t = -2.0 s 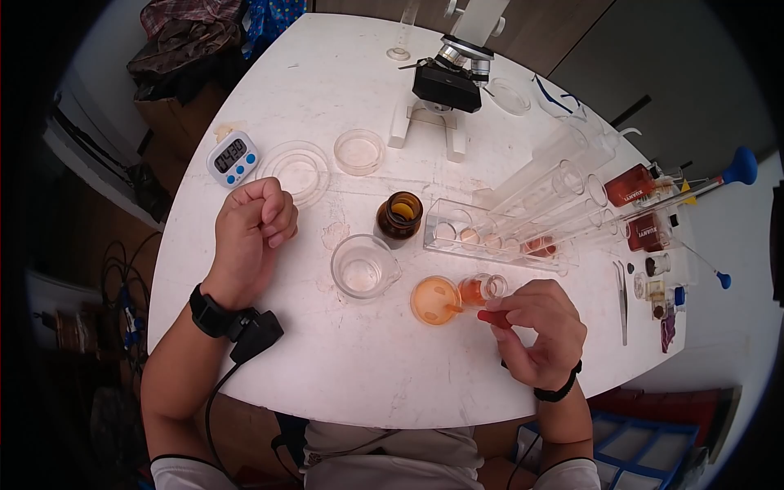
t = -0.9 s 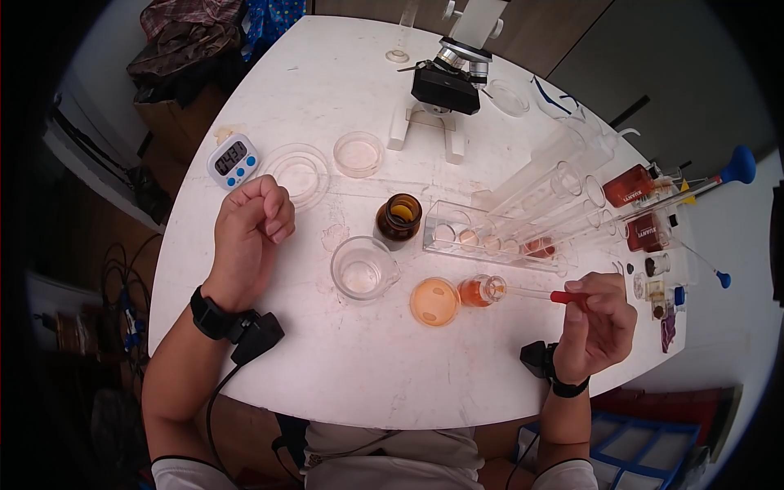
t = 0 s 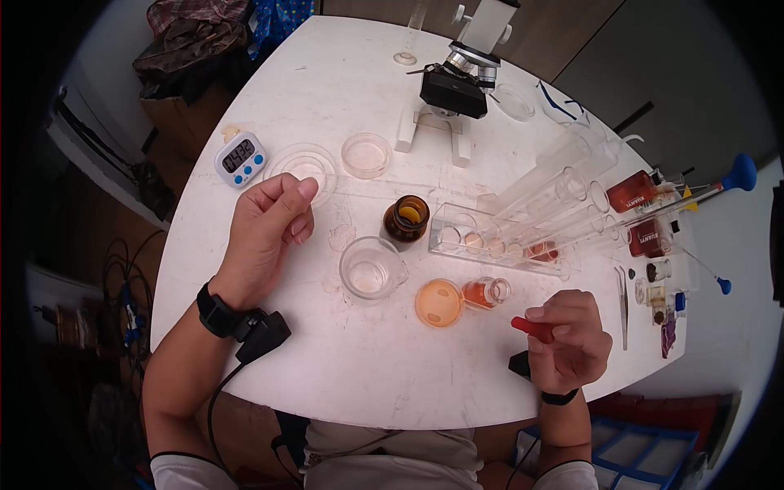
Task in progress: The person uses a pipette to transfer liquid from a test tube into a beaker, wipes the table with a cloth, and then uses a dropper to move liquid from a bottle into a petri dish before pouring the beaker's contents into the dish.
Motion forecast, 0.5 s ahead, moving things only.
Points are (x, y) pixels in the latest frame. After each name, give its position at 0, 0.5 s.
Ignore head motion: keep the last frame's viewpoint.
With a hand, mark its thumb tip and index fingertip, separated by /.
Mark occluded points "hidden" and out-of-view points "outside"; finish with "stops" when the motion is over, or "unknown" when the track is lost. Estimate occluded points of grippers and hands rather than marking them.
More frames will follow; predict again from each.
glass dropper with red bulb: (507, 320) (485, 320)
left hand: (308, 178)/(296, 213) (293, 198)/(298, 200)
right hand: (530, 330)/(557, 331) (504, 329)/(516, 324)

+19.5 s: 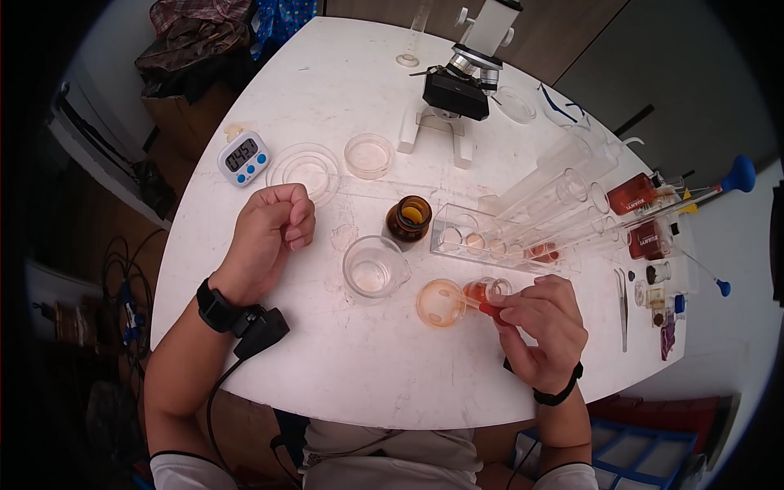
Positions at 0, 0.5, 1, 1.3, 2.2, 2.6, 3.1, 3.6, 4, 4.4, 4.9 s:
glass dropper with red bulb: (478, 305) (478, 303) (470, 305) (468, 305) (484, 304) (558, 298) (549, 293) (541, 293) (556, 298) (509, 313) (509, 309)
right hand: (502, 320)/(505, 315) (503, 319)/(505, 316) (492, 323)/(495, 319) (488, 323)/(493, 318) (508, 313)/(521, 308) (586, 311)/(614, 295) (579, 301)/(601, 288) (567, 301)/(582, 298) (580, 309)/(608, 299) (533, 325)/(569, 319) (534, 320)/(561, 315)

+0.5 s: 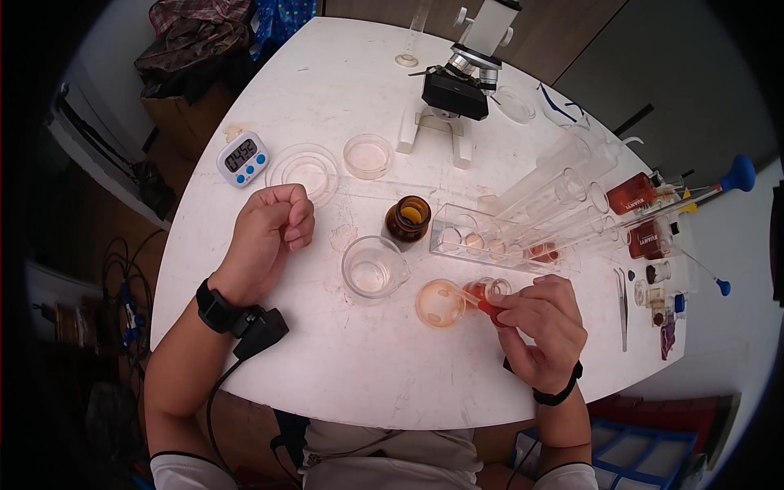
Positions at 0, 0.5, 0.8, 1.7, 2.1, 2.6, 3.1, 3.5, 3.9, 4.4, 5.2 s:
glass dropper with red bulb: (478, 303) (469, 306) (468, 305) (484, 304) (557, 298) (548, 293) (540, 293) (555, 297) (508, 314) (508, 309) (538, 307)
right hand: (503, 319)/(504, 316) (491, 323)/(494, 319) (487, 323)/(492, 318) (508, 313)/(521, 308) (585, 311)/(614, 295) (579, 301)/(601, 288) (567, 301)/(581, 298) (579, 309)/(608, 299) (533, 325)/(568, 319) (534, 320)/(561, 315) (556, 310)/(575, 303)

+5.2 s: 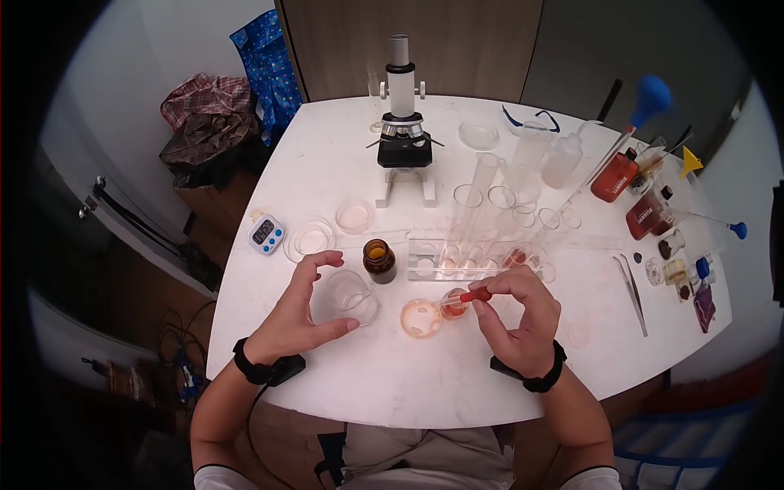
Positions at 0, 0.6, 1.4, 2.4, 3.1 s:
glass dropper with red bulb: (458, 299) (479, 301) (478, 314) stops
clear glass beaker: (352, 299) (315, 280) hidden (313, 278) (313, 278)
brown glass bottle: (380, 261) (380, 261) (381, 261) (373, 324) (378, 334)
left hand: (351, 327)/(342, 259) (330, 295)/(316, 267) (372, 272)/(368, 229) (365, 346)/(369, 319) (375, 353)/(376, 327)
right hand: (483, 301)/(490, 290) (501, 300)/(513, 284) (494, 312)/(507, 301) (495, 318)/(504, 308) (497, 315)/(507, 301)

